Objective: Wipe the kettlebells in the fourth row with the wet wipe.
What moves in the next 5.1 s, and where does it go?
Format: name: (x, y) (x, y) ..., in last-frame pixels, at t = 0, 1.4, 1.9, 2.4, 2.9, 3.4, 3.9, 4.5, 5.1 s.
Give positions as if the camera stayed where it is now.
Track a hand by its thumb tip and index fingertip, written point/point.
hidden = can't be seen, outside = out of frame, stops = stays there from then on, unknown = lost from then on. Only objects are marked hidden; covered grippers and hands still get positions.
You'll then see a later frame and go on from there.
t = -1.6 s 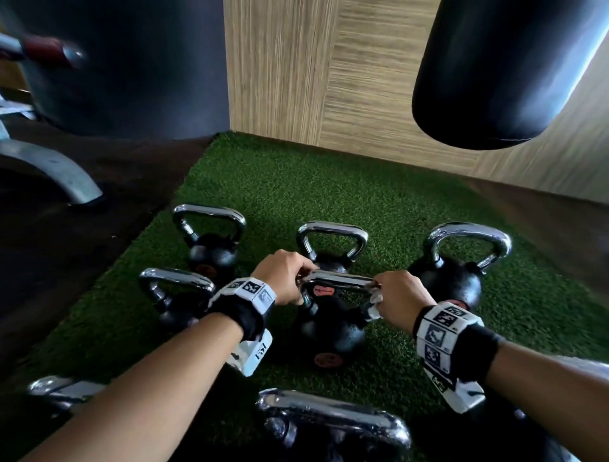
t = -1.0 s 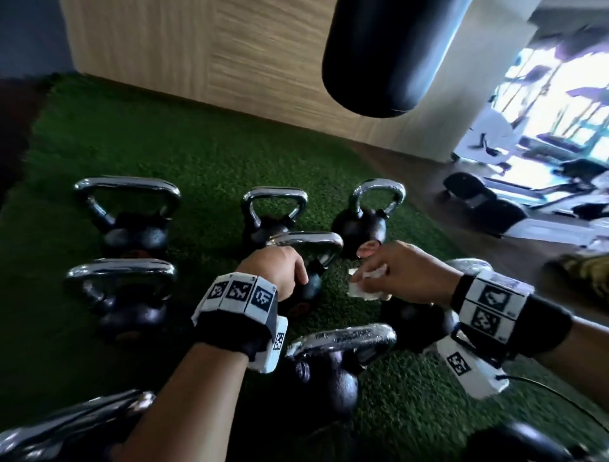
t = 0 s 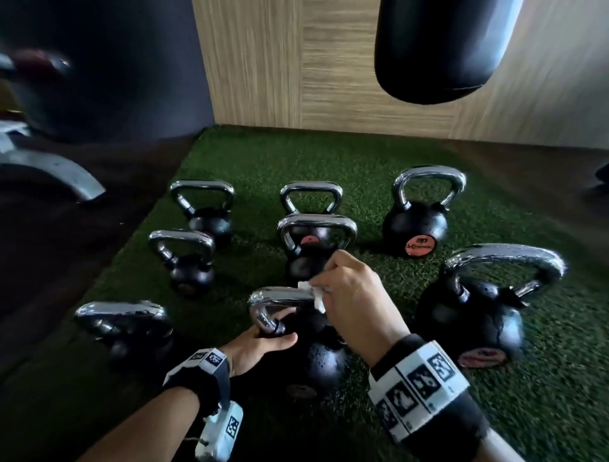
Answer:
white wet wipe: (313, 294) (367, 327) (343, 360) (288, 288) (305, 294) (287, 296) (247, 318) (261, 340) (292, 305)
black kettlebell with chrome handle: (304, 343) (306, 349) (304, 358) (304, 358) (306, 349) (308, 347) (303, 345) (307, 345) (312, 345)
left hand: (299, 337)/(300, 311) (292, 339)/(288, 325) (260, 349)/(255, 353) (284, 269)/(307, 269) (310, 284)/(317, 272) (279, 297)/(290, 281) (243, 310)/(255, 309) (268, 324)/(267, 345) (312, 303)/(307, 310)
right hand: (327, 293)/(307, 290) (366, 333)/(364, 314) (347, 372)/(346, 357) (291, 279)/(320, 262) (329, 351)/(348, 313) (323, 345)/(332, 329) (323, 344)/(331, 331) (331, 368)/(339, 340) (307, 350)/(323, 307)

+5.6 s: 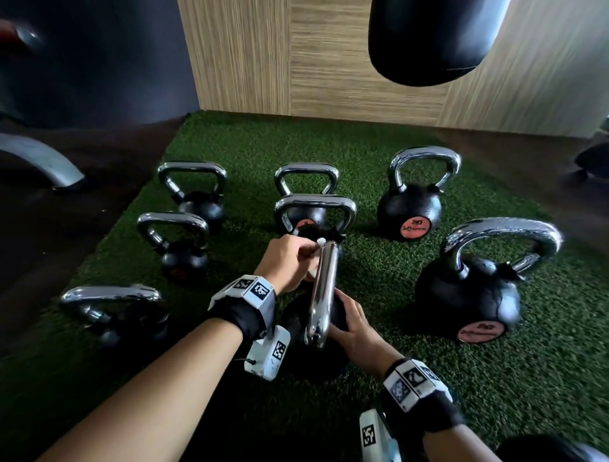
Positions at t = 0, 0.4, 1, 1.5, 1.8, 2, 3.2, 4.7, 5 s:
white wet wipe: (316, 257) (318, 256) (308, 307) (297, 350) (297, 354) (293, 299) (337, 279) (329, 345) (331, 350)
left hand: (322, 252)/(321, 253) (322, 253)/(323, 241) (314, 309)/(311, 296) (299, 351)/(301, 337) (299, 350)/(303, 341) (292, 304)/(286, 289) (327, 377)/(324, 289) (330, 373)/(319, 308) (329, 373)/(319, 296)
right hand: (314, 320)/(334, 287) (314, 321)/(332, 287) (318, 323)/(332, 289) (318, 323)/(332, 292) (315, 323)/(333, 293) (344, 286)/(347, 262) (334, 269)/(333, 274) (328, 347)/(332, 342) (327, 342)/(321, 342)

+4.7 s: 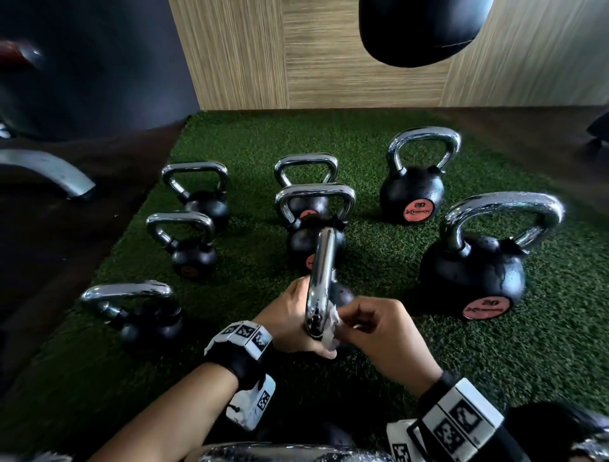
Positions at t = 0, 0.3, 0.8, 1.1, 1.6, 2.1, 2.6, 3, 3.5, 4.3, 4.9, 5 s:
white wet wipe: (331, 326) (334, 331) (332, 324) (333, 307) (343, 283) (346, 257) (344, 244) (340, 251) (343, 266) (367, 283) (321, 360) (301, 396)
left hand: (336, 354)/(323, 294) (335, 354)/(323, 282) (333, 352)/(321, 277) (334, 354)/(321, 294) (332, 353)/(322, 277) (334, 357)/(315, 278) (334, 357)/(321, 278) (291, 305)/(315, 278) (333, 288)/(309, 276) (288, 272)/(332, 248) (189, 374)/(194, 298) (201, 417)/(202, 334)
right hand: (331, 328)/(334, 323) (330, 324)/(324, 324) (331, 315)/(316, 314) (321, 307)/(312, 301) (316, 301)/(328, 285) (328, 267)/(338, 257) (330, 251)/(340, 253) (336, 258)/(341, 259) (334, 243)/(318, 230) (374, 277)/(364, 260) (323, 369)/(310, 350) (306, 413)/(289, 384)

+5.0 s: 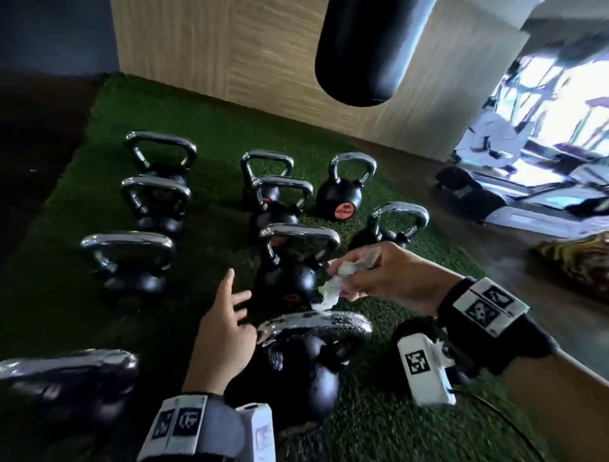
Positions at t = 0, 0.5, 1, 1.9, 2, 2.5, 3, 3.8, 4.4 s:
white wet wipe: (339, 281) (369, 305) (345, 318) (361, 325) (371, 328) (377, 339) (357, 365) (364, 425) (357, 315)
larger black kettlebell with chrome handle: (303, 371) (303, 374) (298, 368) (299, 368) (299, 369) (300, 367) (303, 368) (340, 379) (303, 372)
left hand: (238, 324)/(237, 269) (310, 371)/(286, 343) (287, 346)/(281, 338) (284, 346)/(279, 337) (285, 346)/(280, 338) (285, 345)/(280, 336) (297, 348)/(274, 349) (348, 386)/(356, 376) (355, 315)/(352, 295)
right hand: (343, 287)/(331, 277) (365, 309)/(362, 286) (339, 324)/(341, 310) (358, 328)/(364, 322) (367, 334)/(373, 323) (374, 352)/(380, 343) (358, 374)/(361, 366) (371, 420)/(390, 371) (326, 374)/(333, 355)

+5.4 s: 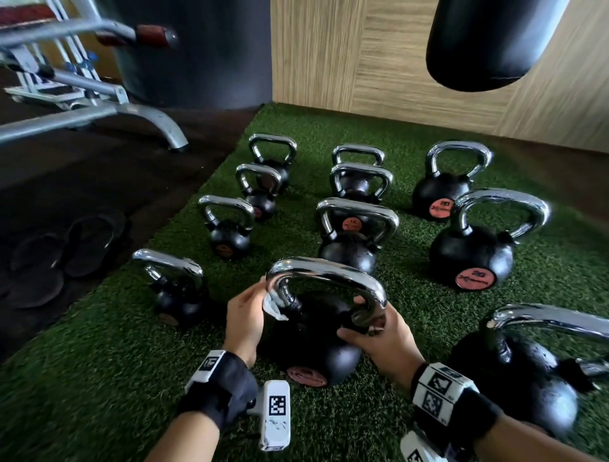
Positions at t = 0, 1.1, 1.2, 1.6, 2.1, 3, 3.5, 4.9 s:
white wet wipe: (273, 305) (321, 284) (321, 278) (322, 274) (325, 260) (309, 344) (302, 345) (358, 281)
left hand: (266, 284)/(282, 290) (321, 277)/(327, 269) (323, 279)/(326, 272) (322, 265)/(327, 265) (325, 251)/(327, 245) (307, 340)/(317, 324) (302, 337)/(308, 323) (345, 355)/(323, 301)
right hand: (337, 336)/(355, 307) (336, 304)/(337, 296) (324, 311)/(336, 292) (329, 310)/(340, 280) (328, 310)/(341, 277) (329, 311)/(340, 279) (347, 300)/(345, 284) (363, 279)/(364, 273)

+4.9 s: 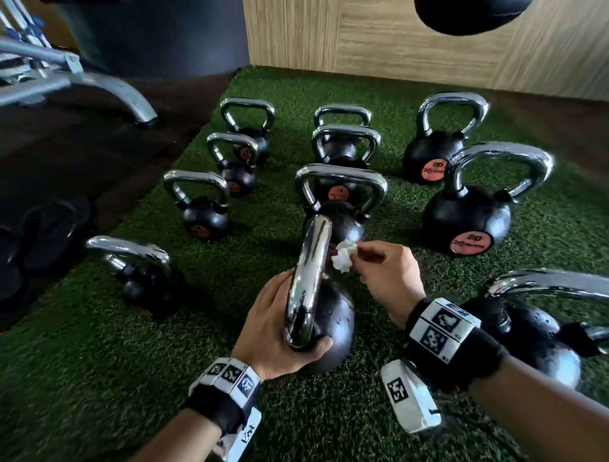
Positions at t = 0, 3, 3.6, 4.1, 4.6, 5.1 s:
white wet wipe: (344, 255) (310, 320) (293, 265) (299, 244) (296, 263) (337, 251)
left hand: (331, 337)/(305, 279) (318, 335)/(302, 277) (320, 339)/(296, 277) (320, 333)/(298, 282) (321, 335)/(295, 279) (322, 317)/(292, 236)
right hand: (349, 252)/(350, 246) (302, 319)/(288, 306) (309, 269)/(317, 264) (321, 250)/(321, 249) (312, 257)/(320, 263) (332, 249)/(319, 211)

